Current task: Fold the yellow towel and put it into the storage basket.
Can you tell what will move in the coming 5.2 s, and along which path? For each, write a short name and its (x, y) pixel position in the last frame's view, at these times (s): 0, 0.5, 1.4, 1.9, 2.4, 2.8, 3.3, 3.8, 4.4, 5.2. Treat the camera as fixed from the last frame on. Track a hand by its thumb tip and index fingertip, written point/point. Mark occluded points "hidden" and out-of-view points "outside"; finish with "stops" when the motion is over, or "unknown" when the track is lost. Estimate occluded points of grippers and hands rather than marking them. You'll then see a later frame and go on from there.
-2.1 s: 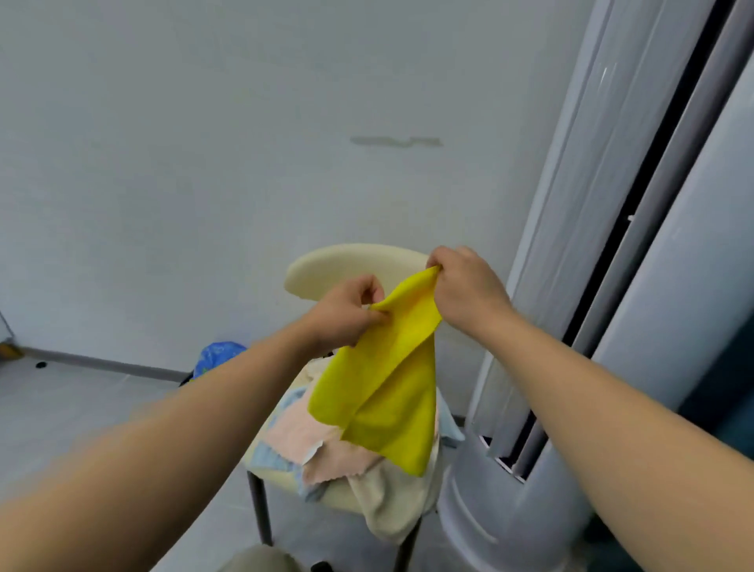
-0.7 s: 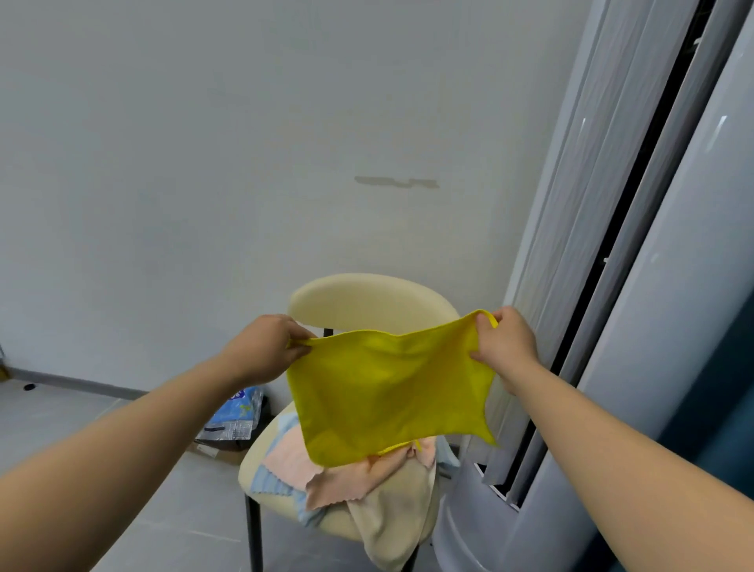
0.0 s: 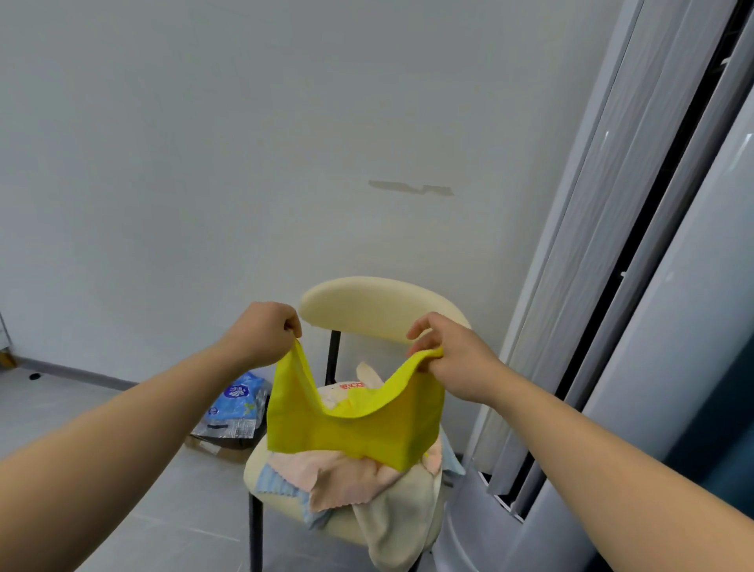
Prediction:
yellow towel: (359, 427) (349, 410) (335, 411) (327, 418) (352, 410) (352, 405) (353, 398) (349, 387) (347, 391) (384, 395)
left hand: (280, 331)/(299, 337) (331, 321)/(342, 293) (353, 339)/(348, 304) (350, 339)/(347, 303) (286, 364)/(320, 352) (286, 347)/(307, 355) (314, 342)/(305, 339) (319, 318)/(324, 306) (355, 303)/(351, 301) (354, 350)/(358, 340)
right hand: (431, 366)/(409, 343) (369, 338)/(371, 335) (366, 326)/(370, 309) (359, 325)/(346, 307) (386, 327)/(393, 322) (401, 336)/(403, 329) (417, 332)/(417, 327) (425, 334)/(427, 329) (427, 339)/(424, 350) (386, 305)/(400, 325)

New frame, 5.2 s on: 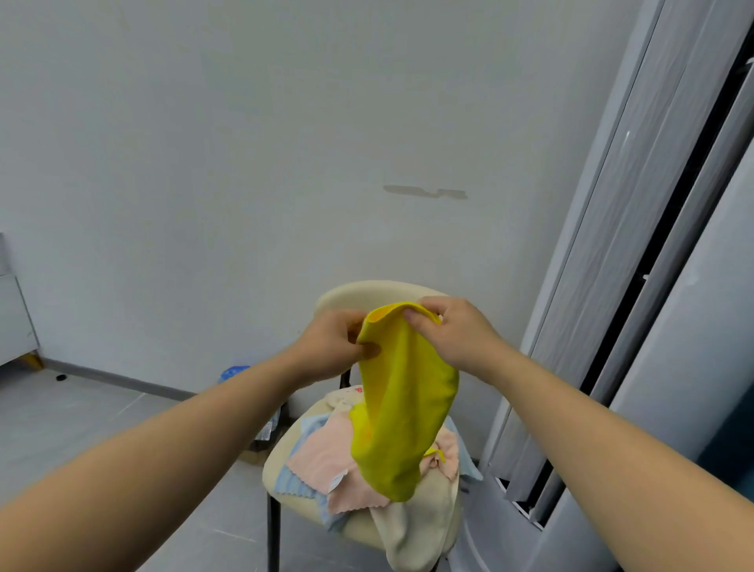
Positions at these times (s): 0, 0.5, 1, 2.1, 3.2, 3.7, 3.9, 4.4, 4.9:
yellow towel: (403, 399) (408, 369) (420, 395) (438, 359) (432, 413) (401, 392) (401, 378) (384, 405) (393, 408)
left hand: (373, 353)/(377, 344) (381, 382)/(377, 359) (404, 411)/(406, 389) (364, 389)/(364, 392) (438, 343)/(413, 302) (383, 340)/(378, 342) (377, 331)/(373, 331) (353, 310)/(343, 329) (377, 341)/(378, 315)
right hand: (404, 309)/(418, 329) (436, 280)/(425, 289) (420, 294)/(422, 297) (502, 284)/(502, 289) (424, 313)/(429, 320) (455, 365)/(454, 347) (451, 342)/(458, 332) (448, 343)/(445, 330) (428, 342)/(433, 315)

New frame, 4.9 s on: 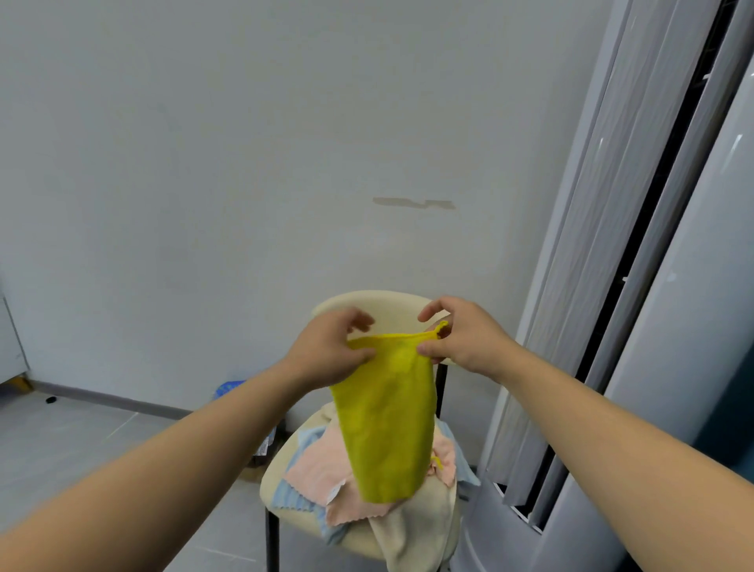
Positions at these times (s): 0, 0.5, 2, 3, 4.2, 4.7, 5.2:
yellow towel: (386, 415) (411, 439) (386, 434) (373, 383) (371, 399) (398, 389) (403, 384)
left hand: (370, 350)/(370, 324) (423, 351)/(425, 338) (392, 362)/(392, 352) (370, 341)/(385, 344) (364, 358)/(352, 345) (328, 349)/(322, 349) (321, 340)/(319, 338)
right hand: (418, 349)/(422, 322) (428, 380)/(434, 348) (410, 390)/(414, 390) (404, 400)/(411, 395) (460, 376)/(455, 357) (488, 358)/(492, 356) (491, 344)/(495, 345)

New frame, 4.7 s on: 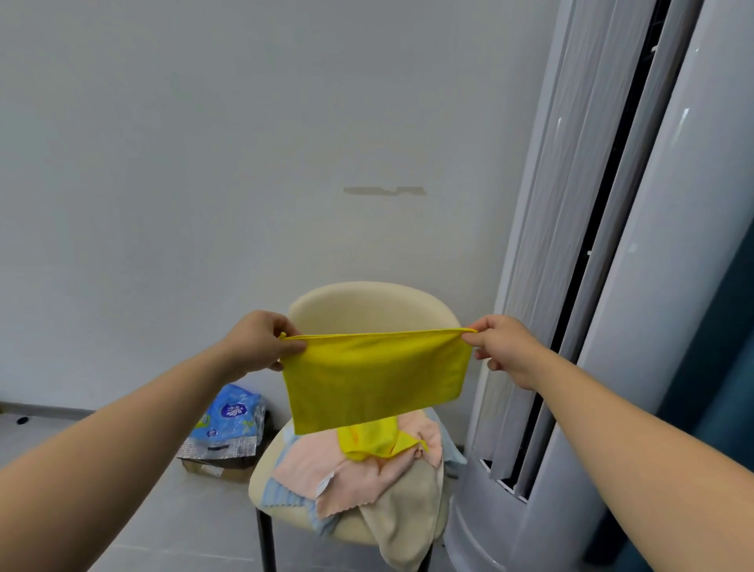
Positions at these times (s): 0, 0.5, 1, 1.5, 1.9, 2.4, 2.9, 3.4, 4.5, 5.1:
yellow towel: (377, 377) (381, 372) (375, 391) (390, 409) (378, 410) (383, 414) (384, 414) (401, 388) (397, 389) (388, 409)
left hand: (304, 344)/(298, 344) (296, 335)/(294, 334) (290, 347)/(292, 349) (349, 360)/(342, 353) (376, 353)/(368, 352) (385, 342)/(379, 342) (381, 348)/(374, 343) (407, 399)/(371, 357) (381, 434)/(368, 392) (333, 385)/(322, 391)
right hand: (464, 340)/(467, 337) (466, 326)/(469, 326) (459, 348)/(457, 347) (429, 363)/(413, 366) (391, 362)/(387, 360) (386, 357)/(385, 333) (389, 356)/(392, 353) (398, 341)/(407, 342) (402, 341)/(406, 336) (437, 373)/(445, 376)

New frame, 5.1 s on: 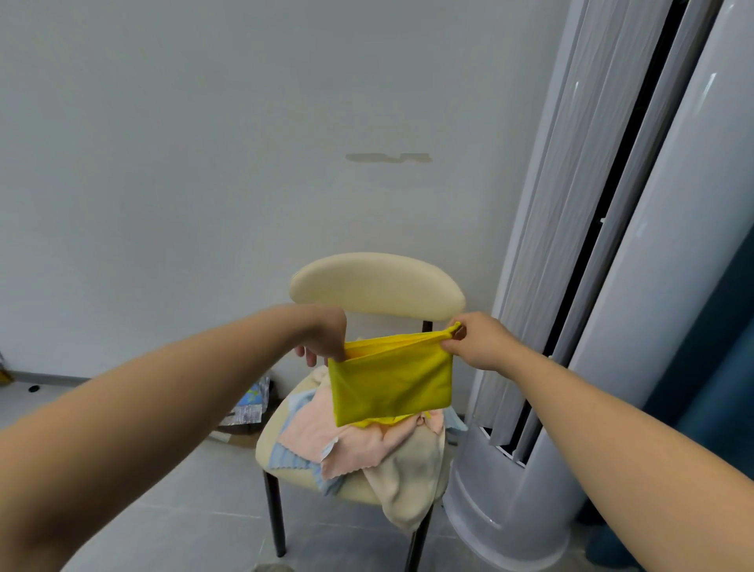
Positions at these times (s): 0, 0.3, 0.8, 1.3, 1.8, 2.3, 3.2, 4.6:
yellow towel: (392, 377) (400, 376) (404, 374) (402, 370) (405, 356) (399, 347) (409, 354) (390, 353)
left hand: (337, 353)/(326, 359) (342, 371)/(335, 379) (356, 358)/(343, 355) (350, 357)/(350, 344) (371, 356)/(359, 351) (338, 312)/(334, 322) (359, 322)/(351, 330) (340, 358)/(345, 363)
right hand: (442, 342)/(450, 345) (440, 336)/(447, 334) (449, 332)/(453, 329) (450, 329)/(453, 328) (444, 295)/(449, 296) (449, 296)/(451, 300) (470, 308)/(468, 330) (435, 355)/(428, 353)

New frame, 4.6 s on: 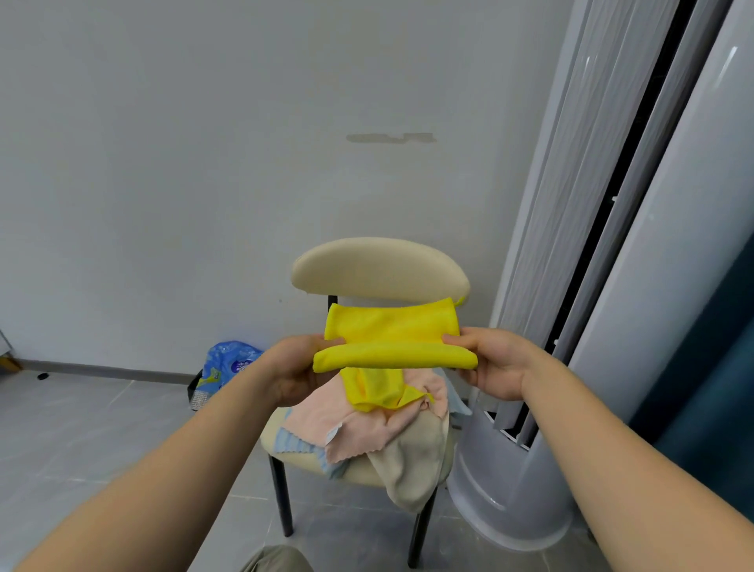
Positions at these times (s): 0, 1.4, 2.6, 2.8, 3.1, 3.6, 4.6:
yellow towel: (394, 337) (395, 378) (330, 335) (305, 273) (271, 147) (206, 120) outside
left hand: (343, 343)/(348, 348) (337, 332)/(336, 360) (296, 321)/(302, 327) (270, 260)/(276, 267) (219, 138)/(235, 154) (131, 104)/(149, 121) outside
right hand: (440, 338)/(433, 337) (447, 329)/(446, 360) (360, 325)/(357, 331) (335, 257)/(341, 274) (312, 123)/(315, 148) (264, 107)/(269, 129) outside

